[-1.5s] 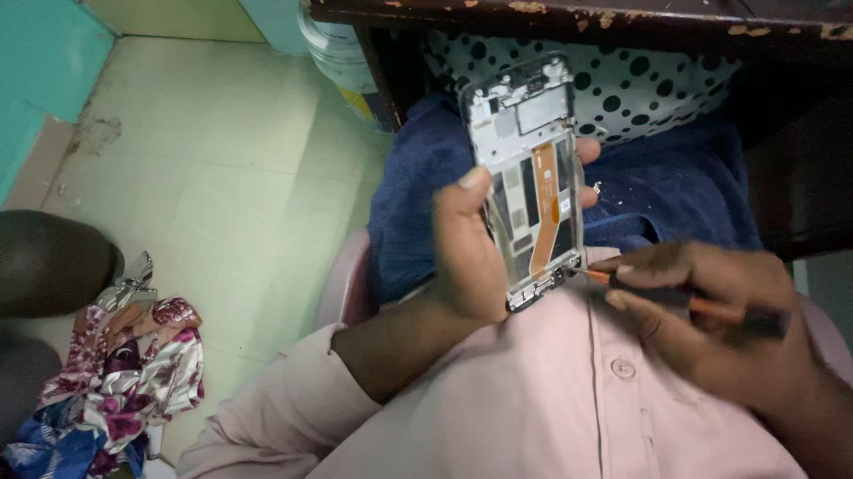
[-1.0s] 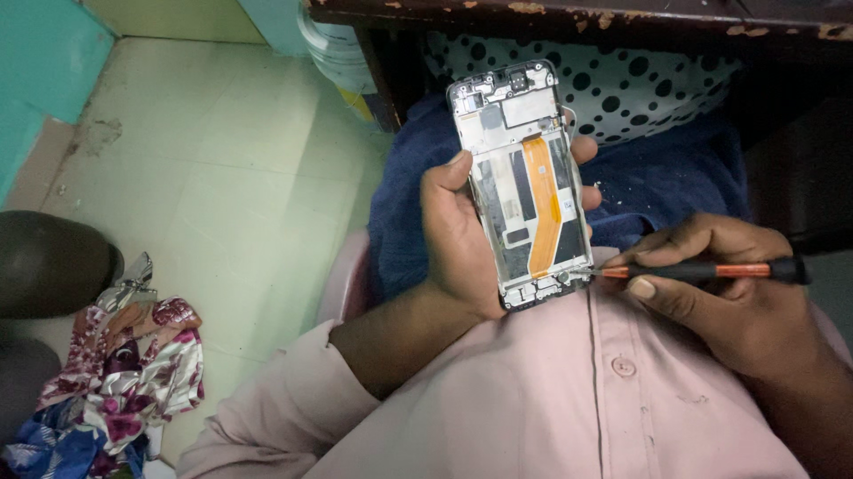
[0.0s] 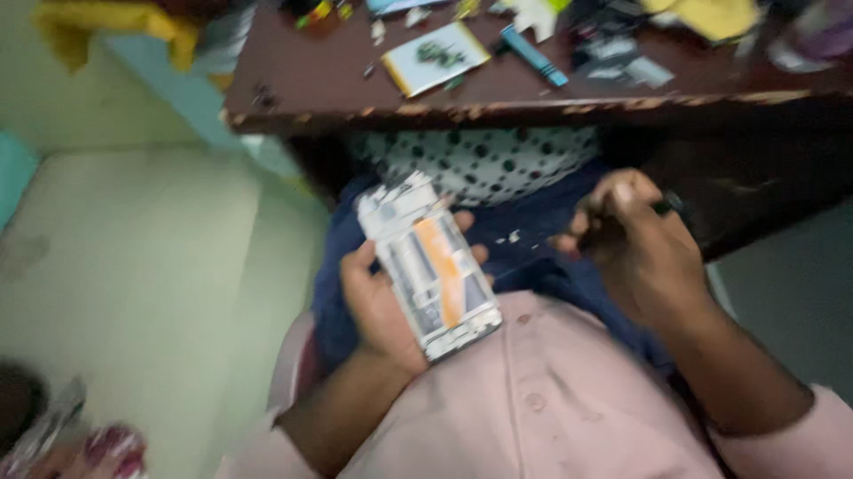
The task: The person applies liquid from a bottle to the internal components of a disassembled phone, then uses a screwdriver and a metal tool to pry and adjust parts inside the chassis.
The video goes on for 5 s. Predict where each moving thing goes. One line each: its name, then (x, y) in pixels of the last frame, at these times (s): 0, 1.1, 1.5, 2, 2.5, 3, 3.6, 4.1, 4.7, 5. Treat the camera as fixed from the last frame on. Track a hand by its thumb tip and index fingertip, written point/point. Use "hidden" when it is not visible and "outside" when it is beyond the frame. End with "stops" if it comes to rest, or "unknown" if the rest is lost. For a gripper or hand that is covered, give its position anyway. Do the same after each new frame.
black and orange screwdriver: (640, 213) hidden hidden (636, 304) (631, 304) (627, 300) stops
clear plastic bottle with pink label: (816, 32) (820, 9) (722, 106) (528, 287) (519, 286) (515, 283) stops
left hand: (367, 241)/(443, 201) (375, 246)/(442, 205) (378, 225)/(451, 195) (336, 236)/(422, 209) (337, 231)/(438, 204) stops
right hand: (625, 188)/(603, 208) (773, 39)/(826, 10) (676, 151)/(713, 101) (574, 307)/(567, 226) (582, 289)/(566, 219) (596, 285)/(561, 217) (591, 276)/(558, 213) (588, 274)/(555, 219) (590, 273)/(556, 220) (604, 265)/(551, 215)

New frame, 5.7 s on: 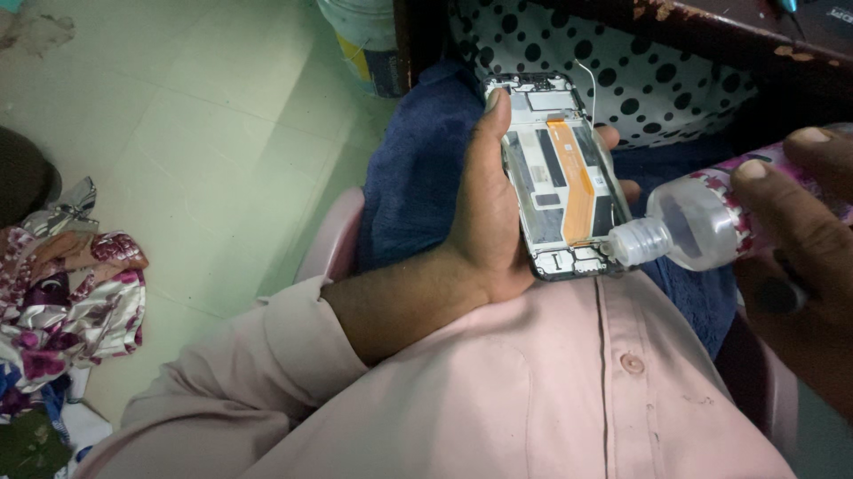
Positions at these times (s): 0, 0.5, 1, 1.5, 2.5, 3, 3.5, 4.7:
disassembled phone chassis with orange flex cable: (558, 177) (570, 181) (576, 187) (593, 193) (615, 205) (593, 177) (584, 171) (575, 170)
black and orange screwdriver: (778, 294) hidden hidden hidden outside (752, 352) (740, 349) (717, 353)
clear plastic bottle with pink label: (717, 214) (848, 191) hidden hidden hidden hidden hidden hidden
left hand: (488, 99)/(591, 114) (499, 96)/(602, 107) (508, 104)/(614, 119) (520, 104)/(635, 143) (547, 110)/(657, 149) (508, 85)/(632, 110) (504, 90)/(628, 121) (495, 98)/(617, 118)
right hand: (753, 240)/(764, 163) (805, 198)/outside outside/(852, 123) outside/(834, 142) outside/(846, 169) (704, 359)/(742, 310) (685, 350)/(712, 317) (674, 362)/(668, 339)

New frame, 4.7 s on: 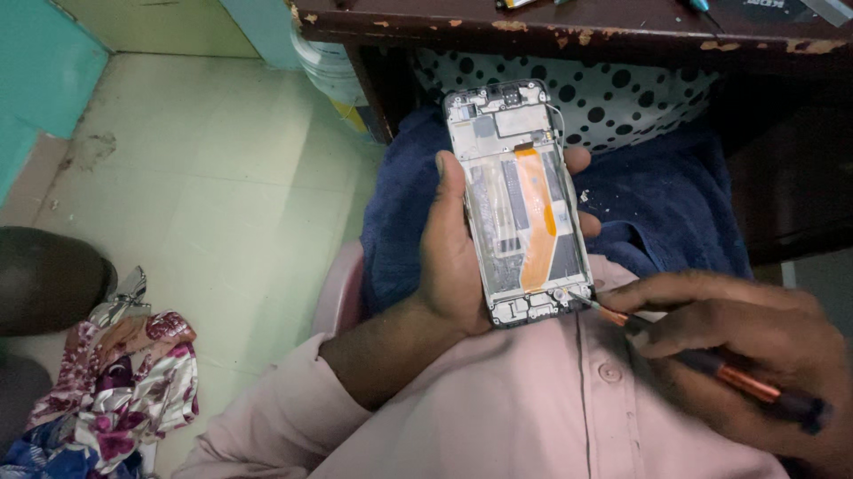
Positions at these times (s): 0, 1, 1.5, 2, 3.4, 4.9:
disassembled phone chassis with orange flex cable: (520, 204) (516, 195) (518, 197) (524, 199) (515, 226) (521, 222)
black and orange screwdriver: (693, 357) (702, 341) (701, 344) (702, 367) outside outside
right hand: (655, 370)/(643, 348) (648, 334)/(657, 303) (647, 339)/(655, 297) (668, 349)/(628, 316) (821, 23)/outside (820, 56)/(839, 0)

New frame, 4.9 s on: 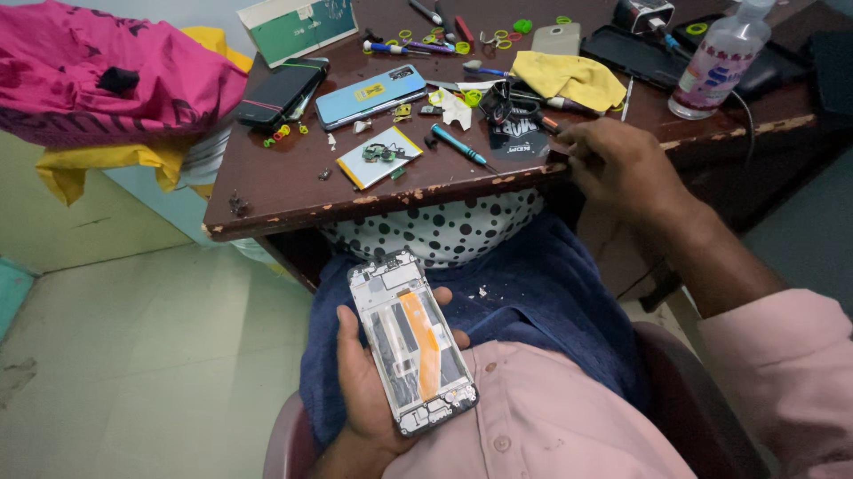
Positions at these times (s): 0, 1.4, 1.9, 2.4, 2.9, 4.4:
disassembled phone chassis with orange flex cable: (412, 342) (412, 325) (396, 333) (375, 334) stops
black and orange screwdriver: (557, 130) (571, 118) (571, 118) hidden hidden hidden
thin flat metal blade: (556, 156) hidden hidden (498, 354) (491, 360) (488, 360)
left hand: (338, 308)/(417, 276) (337, 292)/(416, 258) (324, 312)/(400, 282) (324, 335)/(388, 278) (330, 345)/(392, 281) (324, 349)/(400, 289)
right hand: (573, 164)/(564, 135) (545, 409)/(499, 364) (551, 395)/(526, 346) (520, 368)/(511, 348) (509, 372)/(506, 355) (501, 365)/(504, 367)

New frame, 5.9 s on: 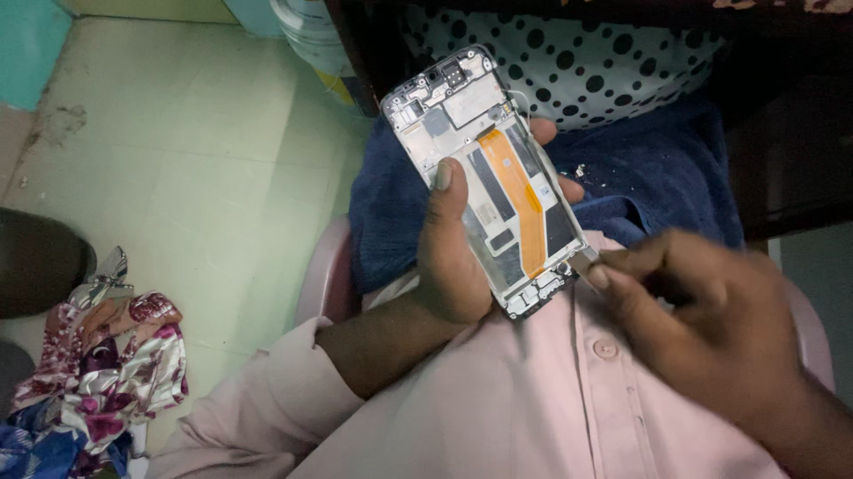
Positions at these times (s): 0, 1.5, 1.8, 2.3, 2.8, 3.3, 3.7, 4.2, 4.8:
left hand: (436, 164)/(530, 129) (432, 178)/(528, 130) (431, 172)/(526, 132) (432, 177)/(520, 129) (432, 173)/(527, 129) (439, 177)/(532, 136) (437, 179)/(527, 132) (441, 183)/(526, 131) (441, 186)/(523, 125)
right hand: (605, 286)/(615, 285) (604, 262)/(608, 270) (604, 262)/(606, 268) (598, 259)/(596, 280) (603, 263)/(603, 281) (598, 256)/(598, 283) (602, 259)/(605, 300) (599, 261)/(601, 297) (603, 262)/(599, 295)

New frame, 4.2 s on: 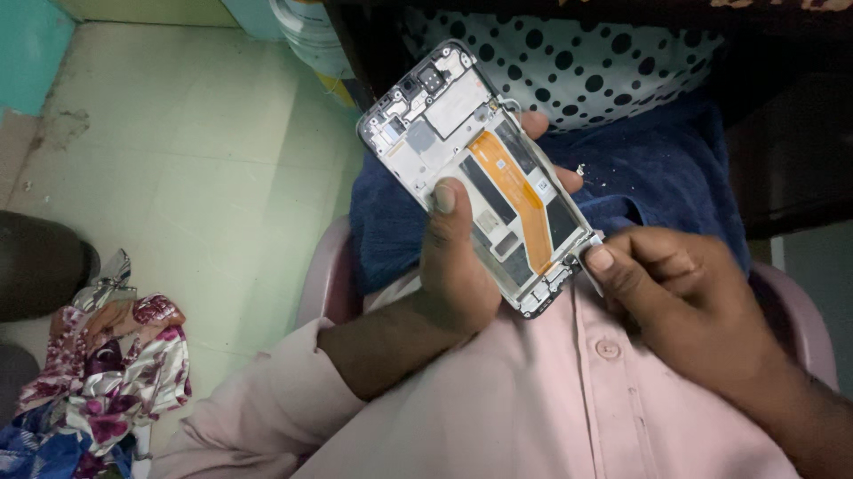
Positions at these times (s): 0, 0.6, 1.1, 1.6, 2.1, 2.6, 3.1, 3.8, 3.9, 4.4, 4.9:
right hand: (598, 261)/(600, 298) (602, 262)/(599, 295) (597, 266)/(604, 271) (610, 269)/(606, 250) (606, 268)/(606, 241) (605, 268)/(599, 251) (603, 263)/(594, 255) stops

